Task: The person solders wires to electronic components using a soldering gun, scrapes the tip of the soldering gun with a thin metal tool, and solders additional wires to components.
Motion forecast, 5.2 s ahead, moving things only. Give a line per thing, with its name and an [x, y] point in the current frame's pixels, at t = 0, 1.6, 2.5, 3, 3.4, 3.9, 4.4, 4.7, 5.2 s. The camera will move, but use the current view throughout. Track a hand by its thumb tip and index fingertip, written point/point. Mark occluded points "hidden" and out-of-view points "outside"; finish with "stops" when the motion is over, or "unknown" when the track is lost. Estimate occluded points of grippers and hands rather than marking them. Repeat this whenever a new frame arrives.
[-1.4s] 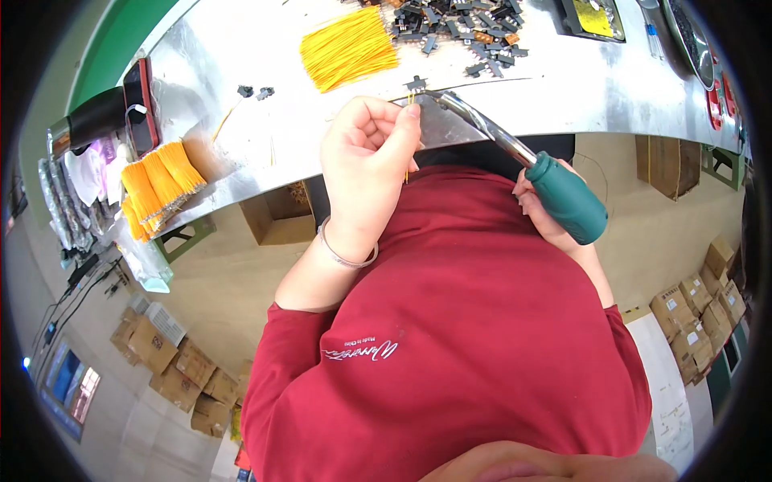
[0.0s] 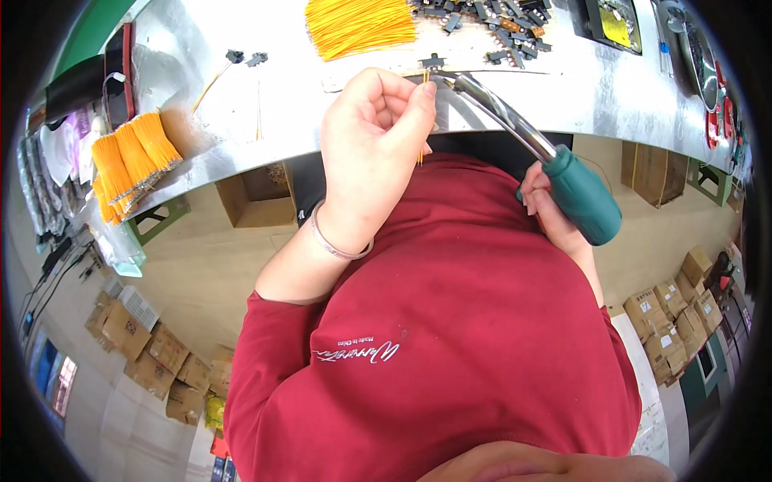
green soldering gun: [563, 171] [564, 166] [657, 109] [645, 101] stops
black slide switch with yellow wires: [433, 61] [433, 61] [414, 66] [318, 64] [254, 73] stops
small black slide switch: hidden hidden hidden hidden [500, 58] [470, 60] [440, 64] stops
right hand: [529, 190]/[527, 177] [528, 188]/[529, 165] [628, 135]/[618, 118] [620, 131]/[607, 115] [618, 127]/[607, 114] [619, 128]/[604, 115] stops

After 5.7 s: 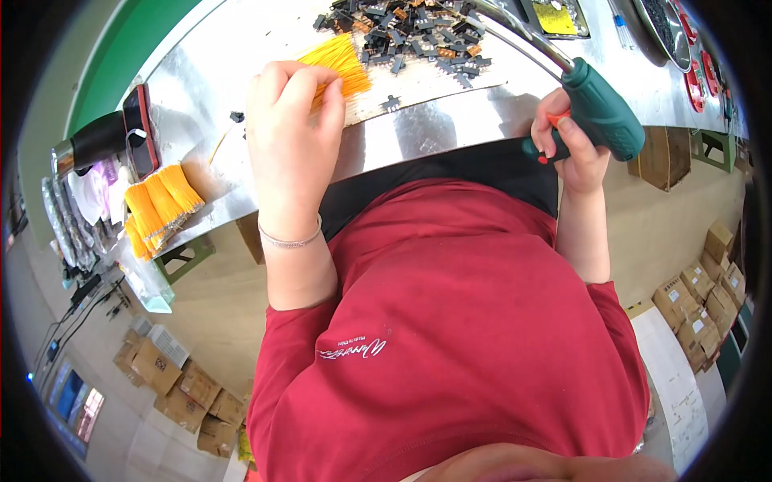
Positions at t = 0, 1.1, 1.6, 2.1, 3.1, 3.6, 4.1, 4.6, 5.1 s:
green soldering gun: [584, 84] [580, 128] [533, 166] [530, 165] [536, 163] [532, 162] [527, 163] [583, 96] [573, 96]
pair of yellow wires: hidden [390, 118] [388, 121] [386, 121] [389, 120] [395, 155] [399, 156] [402, 155] [386, 180]
left hand: [331, 85]/[328, 78] [388, 124]/[387, 138] [390, 124]/[386, 141] [389, 126]/[385, 143] [393, 125]/[388, 141] [397, 122]/[391, 141] [397, 122]/[393, 141] [395, 120]/[392, 140] [379, 127]/[381, 138]
right hand: [562, 123]/[551, 112] [550, 162]/[544, 146] [518, 181]/[515, 164] [516, 178]/[510, 162] [517, 180]/[515, 164] [518, 180]/[513, 158] [517, 179]/[511, 160] [557, 129]/[554, 123] [546, 130]/[542, 114]

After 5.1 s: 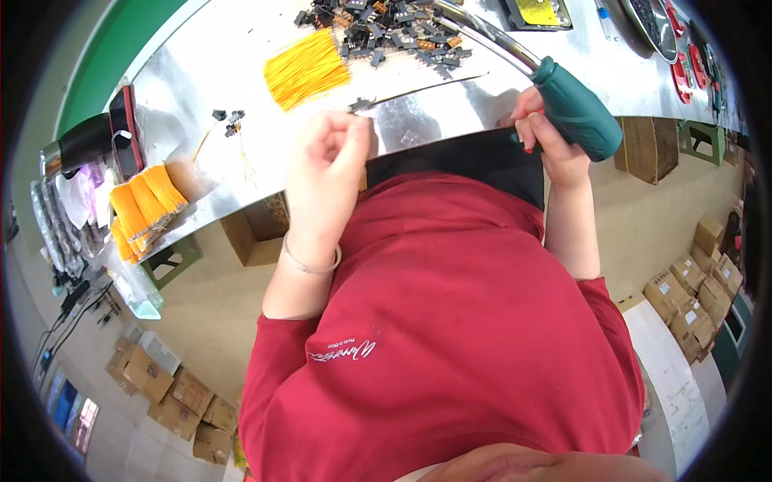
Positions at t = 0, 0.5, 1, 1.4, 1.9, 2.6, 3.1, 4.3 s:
green soldering gun: [555, 84] [555, 81] [556, 80] [556, 80] [557, 81] [557, 81] [556, 81] [521, 155]
small black slide switch: [361, 105] [302, 119] [254, 135] stops
small black slide switch: hidden hidden [388, 69] [369, 94] stops
pair of yellow wires: [364, 171] [315, 173] [270, 177] stops
left hand: [357, 120]/[360, 131] [288, 105]/[282, 97] [377, 75]/[390, 58] [363, 104]/[364, 82] [328, 93]/[325, 78] [325, 87]/[322, 81] [325, 83]/[314, 80] [363, 121]/[361, 130]
right hand: [528, 119]/[523, 104] [532, 116]/[527, 103] [533, 116]/[527, 109] [533, 116]/[527, 108] [533, 116]/[527, 102] [533, 117]/[527, 102] [533, 117]/[527, 104] [504, 171]/[502, 157]

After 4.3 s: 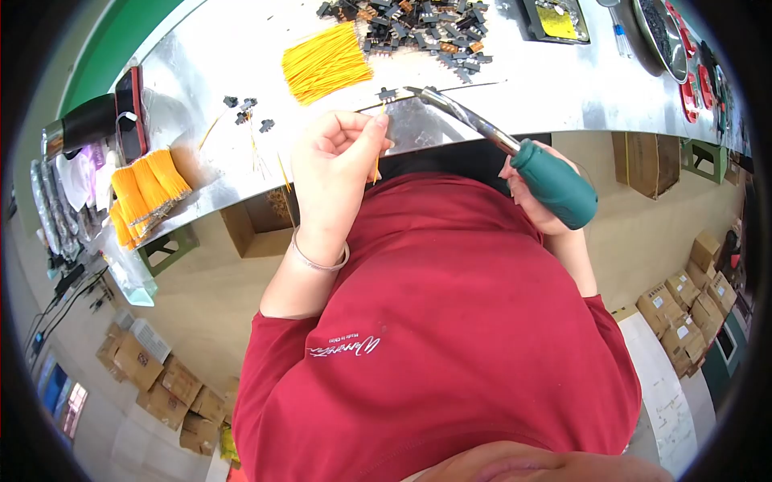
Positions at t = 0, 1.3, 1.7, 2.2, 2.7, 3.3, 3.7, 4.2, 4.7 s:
green soldering gun: [533, 163] [514, 167] [512, 166] [513, 165] [525, 160] [528, 159] [524, 159] stops
pair of yellow wires: [380, 139] [384, 110] [384, 110] [383, 109] [384, 110] [389, 146] stops
right hand: [515, 178]/[515, 163] [498, 177]/[495, 167] [497, 176]/[493, 166] [500, 176]/[494, 165] [502, 181]/[508, 170] [503, 182]/[509, 173] [503, 181]/[505, 163] stops

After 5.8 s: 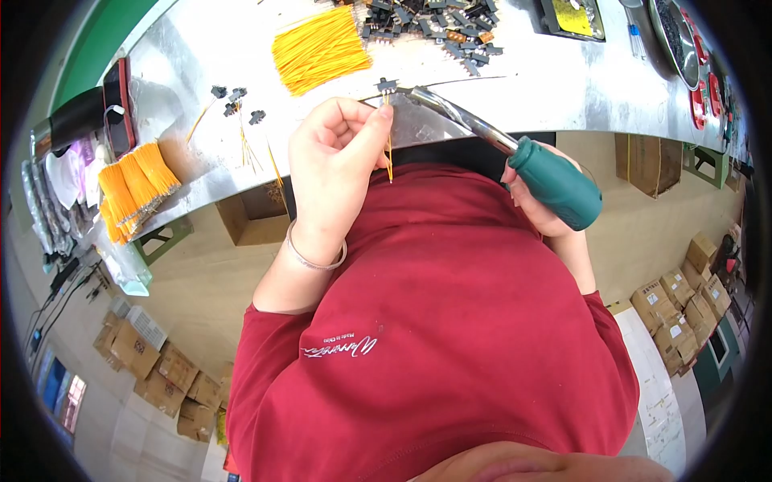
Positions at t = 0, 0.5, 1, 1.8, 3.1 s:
green soldering gun: [532, 161] [527, 162] [526, 161] [606, 90] [607, 96]
small black slide switch: [386, 84] [386, 84] [386, 84] [387, 85] [254, 99]
pair of yellow wires: [390, 142] hidden hidden [387, 143] [240, 157]
right hand: [508, 181]/[512, 152] [508, 179]/[508, 147] [509, 180]/[510, 146] [579, 122]/[572, 109] [579, 121]/[568, 118]

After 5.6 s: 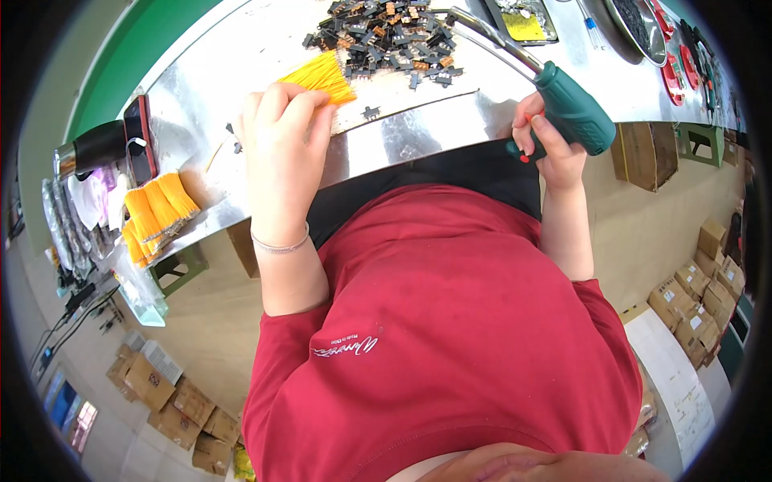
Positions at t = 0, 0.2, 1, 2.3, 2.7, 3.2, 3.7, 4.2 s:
green soldering gun: hidden hidden [556, 87] [529, 145] [505, 170] stops
pair of yellow wires: hidden hidden [311, 110] [368, 151] [367, 152] [370, 152] stops
left hand: [326, 112]/[323, 100] [326, 107]/[325, 101] [323, 104]/[319, 98] [366, 128]/[365, 141] stops

